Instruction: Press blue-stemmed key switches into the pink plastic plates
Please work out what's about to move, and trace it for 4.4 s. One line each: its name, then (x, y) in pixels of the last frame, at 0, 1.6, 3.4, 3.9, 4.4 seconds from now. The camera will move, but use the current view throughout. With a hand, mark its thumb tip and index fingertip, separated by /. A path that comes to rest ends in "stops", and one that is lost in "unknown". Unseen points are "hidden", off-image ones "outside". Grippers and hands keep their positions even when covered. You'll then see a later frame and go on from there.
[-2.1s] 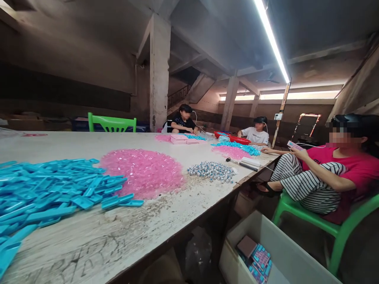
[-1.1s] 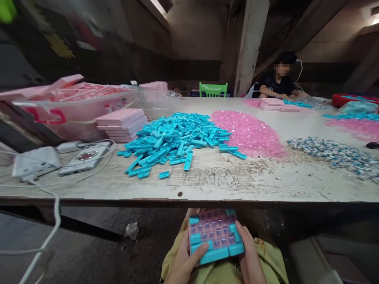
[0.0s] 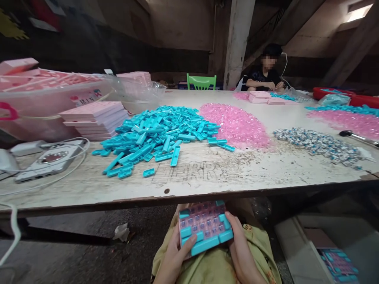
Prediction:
assembled pink and blue mini keyboard: (205, 227) (201, 229) (206, 246) (205, 244) (207, 237)
left hand: (193, 231)/(188, 216) (187, 225)/(187, 215) (178, 228)/(184, 227) (177, 226)/(183, 225) (184, 224)/(194, 220)
right hand: (226, 212)/(223, 211) (220, 225)/(214, 222) (228, 222)/(218, 212) (227, 218)/(212, 222) (226, 225)/(220, 239)

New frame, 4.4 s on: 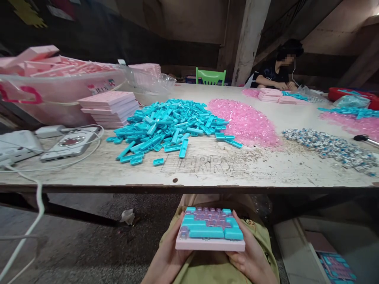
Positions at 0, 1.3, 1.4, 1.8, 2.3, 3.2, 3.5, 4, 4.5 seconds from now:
assembled pink and blue mini keyboard: (210, 227) (211, 223) (210, 222) (211, 223) (207, 238) (200, 235) (203, 239) (198, 241) (217, 187)
left hand: (189, 213)/(198, 211) (187, 213)/(195, 205) (187, 213)/(195, 205) (189, 214)/(194, 207) (194, 225)/(184, 211) (182, 216)/(183, 212) (192, 231)/(182, 215) unknown
right hand: (231, 217)/(224, 230) (232, 210)/(223, 222) (231, 210)/(223, 222) (233, 211)/(223, 223) (218, 236)/(225, 204) (213, 228)/(218, 200) (211, 233)/(222, 204) (212, 245)/(228, 201) (235, 175)/(245, 158)

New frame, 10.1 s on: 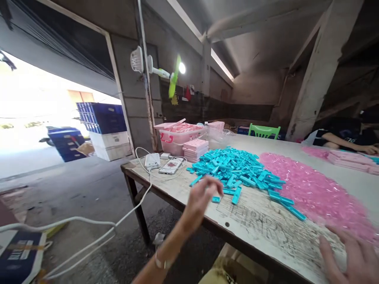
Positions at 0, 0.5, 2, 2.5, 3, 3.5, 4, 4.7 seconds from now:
pink plastic plate with square holes: (196, 143) (199, 145) (274, 234) (275, 234) (275, 235) (275, 235) (270, 236) (280, 250)
left hand: (223, 182)/(224, 189) (202, 152)/(200, 147) (262, 248)/(262, 249) unknown

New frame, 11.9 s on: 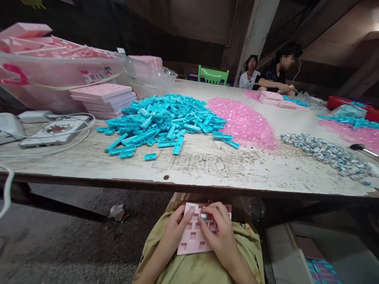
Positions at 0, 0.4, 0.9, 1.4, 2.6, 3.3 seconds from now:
blue-stemmed key switch: (193, 209) (195, 208) (194, 208) (193, 209) (192, 210) (194, 221)
left hand: (197, 208)/(194, 213) (200, 210)/(197, 214) (198, 210)/(199, 210) (199, 212)/(199, 209) (197, 210)/(193, 219) (202, 224)/(198, 221)
right hand: (202, 216)/(200, 215) (204, 215)/(204, 212) (211, 216)/(208, 211) (208, 218)/(204, 207) (201, 214)/(195, 211) (208, 224)/(199, 220)

